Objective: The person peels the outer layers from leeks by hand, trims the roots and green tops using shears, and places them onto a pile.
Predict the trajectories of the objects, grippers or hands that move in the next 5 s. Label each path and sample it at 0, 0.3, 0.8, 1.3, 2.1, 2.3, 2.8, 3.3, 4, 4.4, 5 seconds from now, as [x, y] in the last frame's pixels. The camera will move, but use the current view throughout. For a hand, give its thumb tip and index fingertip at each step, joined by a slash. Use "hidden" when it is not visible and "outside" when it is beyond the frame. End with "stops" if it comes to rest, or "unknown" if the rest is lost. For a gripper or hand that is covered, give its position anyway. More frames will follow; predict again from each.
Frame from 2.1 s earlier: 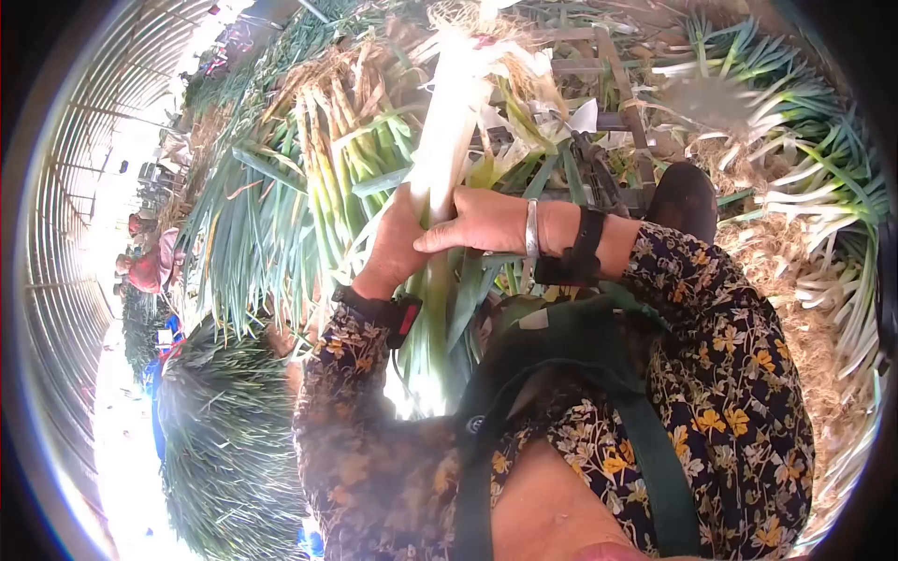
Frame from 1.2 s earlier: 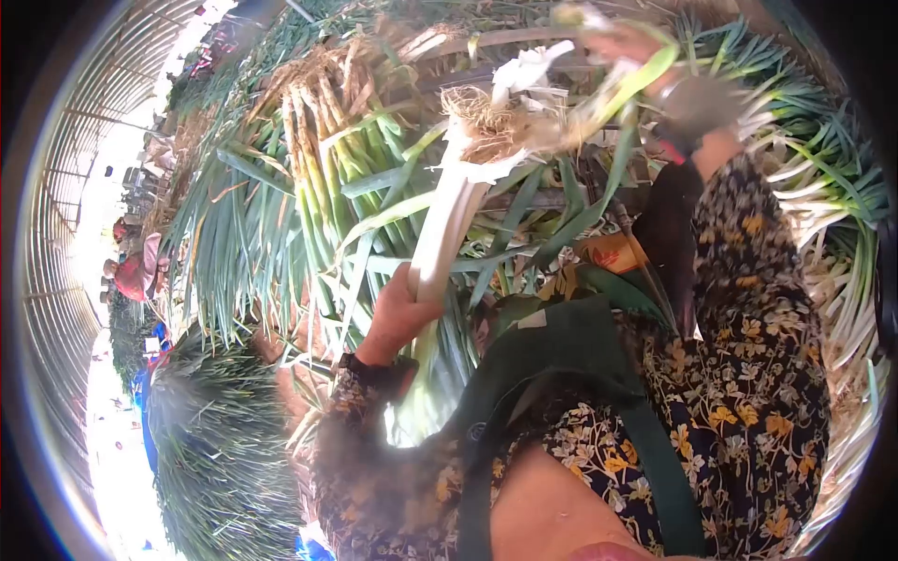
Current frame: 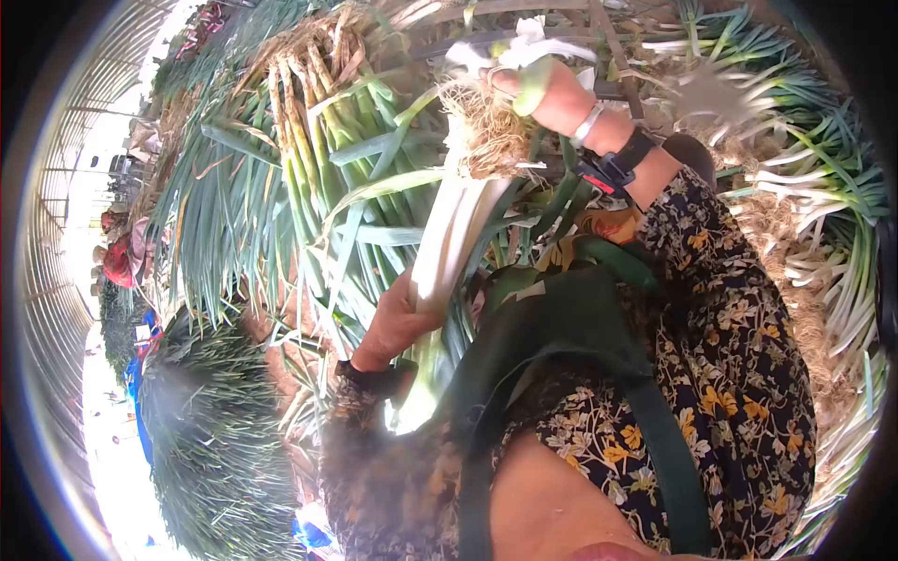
bunch of leeks: [435, 280] [419, 317] [420, 333] [429, 314] [456, 302] [454, 302] [440, 297] [401, 313] [274, 304] [233, 198] [399, 168]
left hand: [445, 321]/[440, 273] [430, 348]/[434, 302] [435, 359]/[441, 311] [448, 330]/[431, 306] [466, 320]/[448, 291] [467, 318]/[447, 293] [458, 312]/[435, 288] [429, 305]/[423, 256] [376, 265]/[333, 255] [313, 194]/[302, 165] [383, 192]/[412, 172]
right hand: [504, 80]/[509, 80] [578, 27]/[571, 29] [504, 242]/[479, 225] [600, 20]/[596, 20] [501, 175]/[503, 168] [519, 105]/[524, 93] [545, 89]/[553, 74] [425, 220]/[384, 235] [312, 144]/[276, 156] [408, 150]/[390, 106] [476, 276]/[473, 207]

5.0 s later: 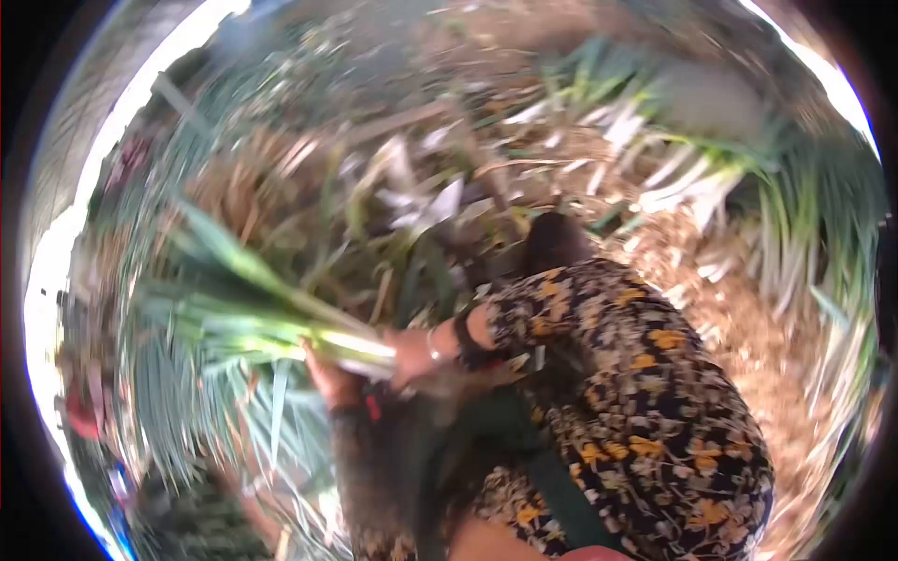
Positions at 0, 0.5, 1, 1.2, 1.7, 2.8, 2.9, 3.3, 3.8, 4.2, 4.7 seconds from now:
bunch of leeks: [302, 330] [466, 47] [614, 49] [614, 49] [614, 49] [614, 49] [614, 49] [614, 49] hidden hidden hidden
metal shears: hidden hidden hidden hidden [445, 248] [425, 240] [408, 250] [366, 190] [433, 275] [424, 320] [387, 244]
single leek: hidden hidden hidden hidden hidden hidden hidden hidden [374, 301] [379, 321] [377, 298]
left hand: [305, 341]/[326, 319] [446, 124]/[433, 109] [392, 296]/[386, 282] [385, 337]/[375, 320] [327, 314]/[328, 313] [305, 278]/[301, 284] [336, 287]/[334, 294] [394, 285]/[397, 293] [356, 329]/[362, 335] [347, 326]/[360, 328] [392, 340]/[374, 328]
right hand: [394, 395]/[381, 338] [460, 190]/[477, 127] [522, 85]/[528, 80] [476, 239]/[475, 230] [451, 267]/[457, 235] [465, 275]/[466, 281] [461, 288]/[457, 295] [455, 242]/[437, 285] [448, 292]/[444, 307] [444, 345]/[457, 323] [393, 264]/[411, 250]

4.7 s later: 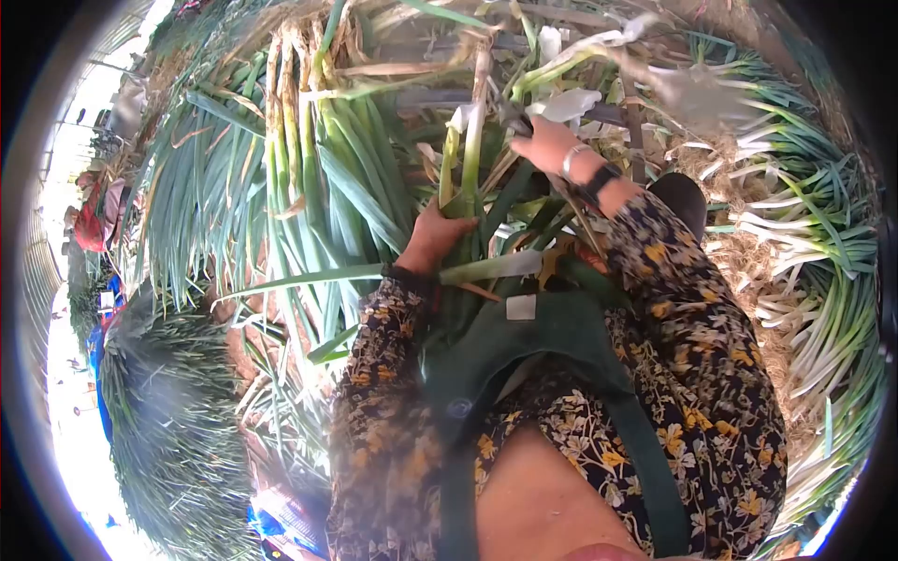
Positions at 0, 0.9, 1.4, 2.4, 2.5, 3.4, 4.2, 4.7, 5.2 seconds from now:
metal shears: [514, 121] [536, 245] [523, 178] [532, 132] [527, 149] [556, 143] [484, 234] [469, 149] [479, 179]
single leek: [470, 168] [473, 187] [477, 180] [468, 186] [464, 207] [472, 211] stops
single leek: hidden hidden hidden hidden hidden [338, 127] [407, 171] [409, 173] [414, 178]
left hand: [475, 220]/[456, 199] [485, 224]/[458, 203] [486, 225]/[464, 198] [467, 238]/[453, 201] [465, 251]/[449, 208] [376, 151]/[348, 151] [449, 207]/[417, 193] [438, 203]/[410, 190] [442, 206]/[414, 185]
right hand: [513, 143]/[534, 138] [557, 284]/[573, 263] [541, 215]/[558, 197] [529, 144]/[545, 135] [538, 167]/[554, 154] [552, 173]/[553, 164] [509, 267]/[526, 245] [480, 176]/[500, 161] [493, 211]/[515, 200]

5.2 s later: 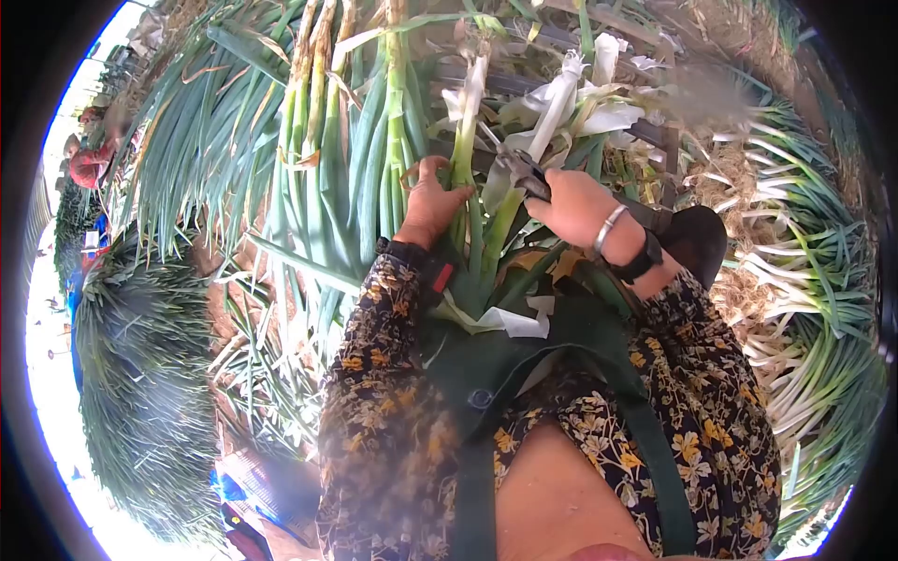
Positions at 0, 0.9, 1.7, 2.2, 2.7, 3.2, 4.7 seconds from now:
metal shears: [523, 171] [542, 120] [539, 175] [517, 216] [500, 98] [514, 100] [510, 214]
single leek: [463, 157] [476, 158] [488, 179] stops
single leek: hidden [399, 98] [416, 103] [454, 167] [456, 163] [462, 170] [483, 160]
single leek: hidden hidden hidden hidden hidden [399, 88] [456, 125]
left hand: [472, 191]/[444, 163] [483, 202]/[457, 174] [428, 122]/[405, 119] [448, 204]/[440, 186] [450, 204]/[441, 175] [448, 213]/[449, 181] [447, 169]/[431, 155]
right hand: [533, 208]/[555, 200] [549, 152]/[563, 147] [550, 215]/[560, 199] [537, 257]/[551, 239] [506, 127]/[524, 124] [517, 133]/[538, 127] [531, 249]/[545, 235]

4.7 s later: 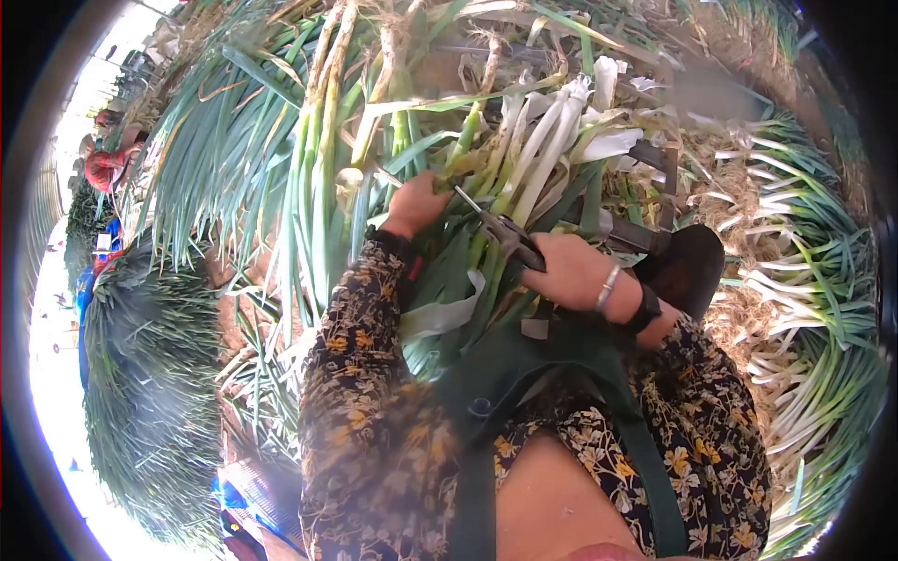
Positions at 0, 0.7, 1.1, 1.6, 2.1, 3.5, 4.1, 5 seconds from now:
metal shears: [508, 236] [491, 207] [492, 141] [489, 119] [486, 99] [503, 242] [532, 123] [500, 148]
single leek: [362, 143] [362, 143] [362, 143] [362, 143] [359, 151] [441, 162] [452, 158] [405, 145]
left hand: [451, 193]/[437, 179] [444, 193]/[434, 165] [443, 195]/[437, 168] [439, 193]/[437, 168] [355, 189]/[346, 181] [429, 188]/[423, 163] [437, 188]/[436, 163] [409, 168]/[409, 159]
right hand: [528, 269]/[542, 256] [512, 242]/[535, 230] [507, 171]/[527, 165] [493, 106]/[509, 106] [505, 134]/[524, 130] [519, 271]/[533, 256] [535, 147]/[547, 151] [511, 182]/[526, 179]

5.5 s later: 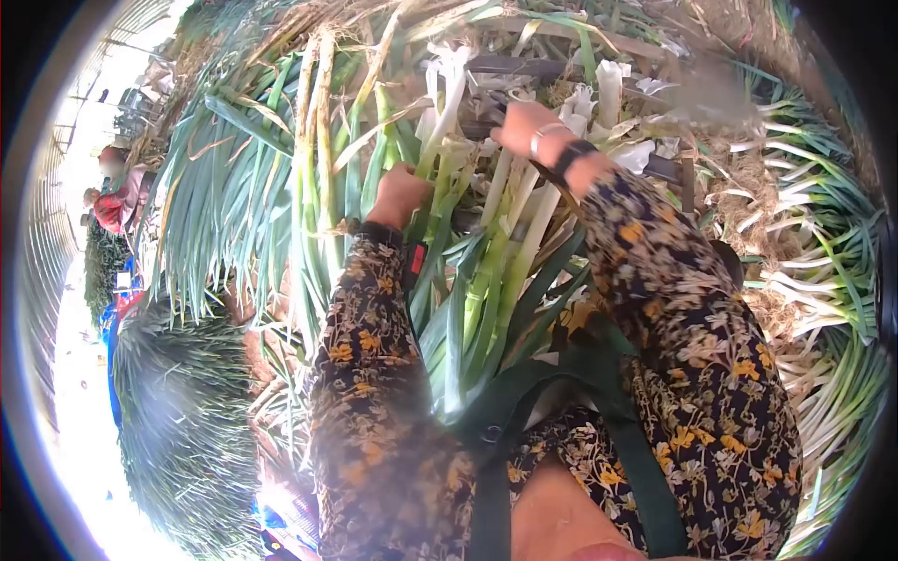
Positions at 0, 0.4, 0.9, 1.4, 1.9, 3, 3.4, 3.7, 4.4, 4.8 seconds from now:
metal shears: [498, 112] [576, 171] [614, 222] [619, 220] [631, 248] stops
single leek: [427, 157] [453, 153] [464, 200] [448, 191] [455, 252] [386, 226] [376, 223] [358, 218] [306, 270] [343, 231]
left hand: [433, 185]/[419, 178] [458, 189]/[443, 175] [459, 234]/[449, 217] [441, 230]/[430, 210] [447, 281]/[439, 247] [396, 259]/[404, 230] [389, 252]/[394, 230] [370, 245]/[365, 234] [322, 284]/[322, 289] [360, 246]/[360, 233]
right hand: [496, 131]/[511, 129] [576, 208]/[588, 199] [609, 243]/[627, 235] [611, 232]/[634, 213] [631, 67]/[635, 70] [445, 190]/[448, 165] [420, 225]/[434, 211] [470, 240]/[476, 221] [651, 68]/[644, 68] [349, 288]/[362, 284]

